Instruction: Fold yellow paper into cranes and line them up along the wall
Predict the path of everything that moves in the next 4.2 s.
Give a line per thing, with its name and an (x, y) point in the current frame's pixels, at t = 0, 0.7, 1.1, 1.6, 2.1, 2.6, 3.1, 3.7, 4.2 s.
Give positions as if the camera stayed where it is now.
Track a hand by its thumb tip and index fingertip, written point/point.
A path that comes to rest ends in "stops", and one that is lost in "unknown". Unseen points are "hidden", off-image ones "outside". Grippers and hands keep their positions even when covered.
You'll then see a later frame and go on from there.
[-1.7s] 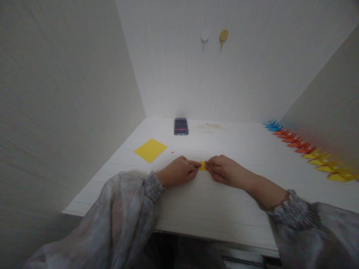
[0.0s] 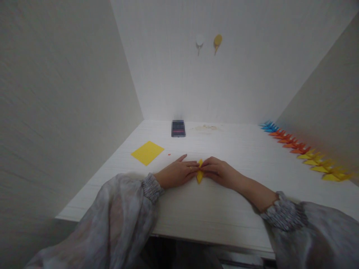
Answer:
left hand: (196, 174)/(203, 171) (196, 176)/(200, 176) (197, 176)/(201, 178) (196, 177)/(200, 179) (196, 177)/(200, 179) (197, 179)/(199, 179) (197, 175)/(198, 176) (196, 174)/(197, 172) (195, 175)/(198, 168)
right hand: (204, 174)/(198, 172) (203, 176)/(199, 178) (202, 176)/(200, 179) (202, 177)/(200, 179) (203, 172)/(201, 176) (202, 171)/(201, 173) (199, 170)/(200, 173) (204, 170)/(202, 173) (203, 173)/(203, 174)

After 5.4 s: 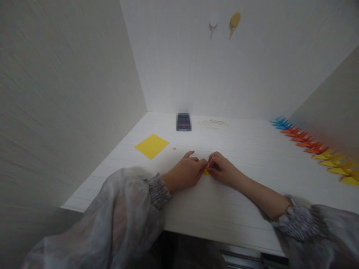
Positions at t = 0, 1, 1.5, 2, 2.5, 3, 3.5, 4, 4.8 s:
left hand: (204, 169)/(206, 169) (204, 174)/(208, 172) (201, 175)/(205, 176) (202, 176)/(206, 177) (203, 176)/(209, 173) (200, 176)/(204, 177) (202, 175)/(213, 171) (203, 173)/(209, 172) (204, 173)/(208, 172)
right hand: (210, 168)/(212, 168) (210, 168)/(213, 170) (212, 169)/(213, 170) (215, 168)/(214, 167) (209, 176)/(203, 169) (212, 177)/(206, 168) (211, 176)/(206, 170) (218, 174)/(208, 169) (219, 172)/(212, 170)

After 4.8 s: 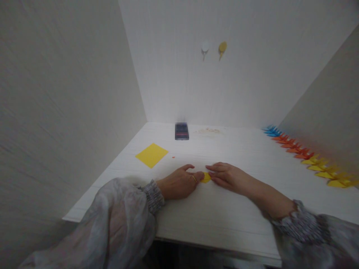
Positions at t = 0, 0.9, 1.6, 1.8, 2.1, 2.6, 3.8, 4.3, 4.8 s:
left hand: (199, 180)/(203, 180) (198, 184)/(203, 175) (197, 183)/(205, 174) (197, 181)/(206, 174) (199, 181)/(205, 168) (204, 174)/(201, 164) (201, 178)/(204, 179) (203, 181)/(204, 180) (198, 181)/(204, 180)
right hand: (214, 179)/(207, 178) (208, 179)/(206, 178) (207, 180)/(206, 178) (207, 178)/(207, 178) (207, 174)/(207, 175) (207, 171)/(206, 170) (207, 185)/(204, 188) (206, 180)/(205, 184) (205, 178)/(205, 182)

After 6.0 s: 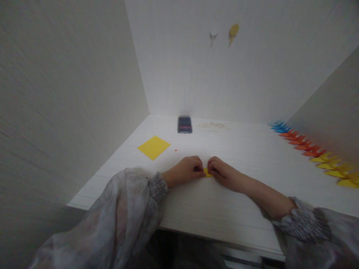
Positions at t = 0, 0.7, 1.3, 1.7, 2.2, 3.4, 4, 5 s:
left hand: (205, 174)/(202, 176) (206, 176)/(203, 177) (203, 175)/(202, 175) (204, 176)/(201, 172) (206, 176)/(204, 167) (205, 177)/(201, 165) (203, 177)/(203, 165) (204, 171)/(210, 173)
right hand: (211, 171)/(211, 175) (211, 172)/(211, 176) (212, 172)/(211, 175) (211, 172)/(211, 175) (208, 174)/(210, 173) (206, 173)/(210, 172) (210, 173)/(206, 166) (212, 180)/(206, 182)

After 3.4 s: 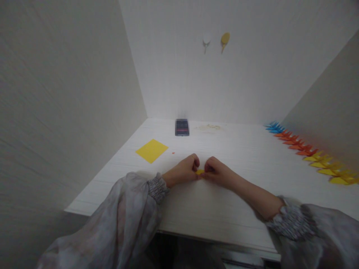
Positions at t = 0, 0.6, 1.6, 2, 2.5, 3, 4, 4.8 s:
left hand: (202, 178)/(198, 166) (200, 178)/(200, 167) (201, 172)/(207, 174) (200, 172)/(205, 176) (199, 179)/(205, 181) (202, 179)/(203, 183) (201, 175)/(200, 178) (200, 175)/(200, 175)
right hand: (203, 174)/(207, 173) (207, 174)/(203, 168) (209, 180)/(203, 183) (207, 179)/(203, 181) (207, 177)/(204, 181) (208, 173)/(205, 177) (208, 173)/(208, 176) (206, 172)/(204, 175)

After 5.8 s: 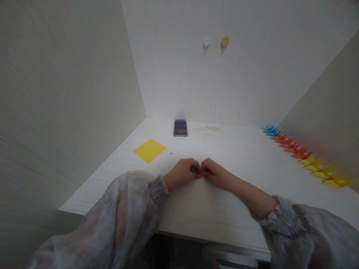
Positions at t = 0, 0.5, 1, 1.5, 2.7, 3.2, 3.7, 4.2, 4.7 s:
folded yellow origami paper: (202, 176) (201, 176) (202, 175) (205, 173) (203, 174) (203, 171) (206, 165) (202, 158) (201, 158)
left hand: (201, 176)/(200, 174) (202, 175)/(200, 173) (201, 175)/(201, 173) (201, 176)/(202, 173) (198, 179)/(202, 170) (201, 173)/(203, 171) (208, 164)/(205, 163) (204, 158)/(199, 158) (204, 159)/(199, 161)
right hand: (203, 173)/(203, 174) (202, 175)/(204, 173) (206, 174)/(203, 172) (204, 170)/(206, 169) (207, 175)/(206, 171) (207, 172)/(206, 171) (210, 159)/(216, 149) (206, 159)/(205, 161) (206, 159)/(204, 161)

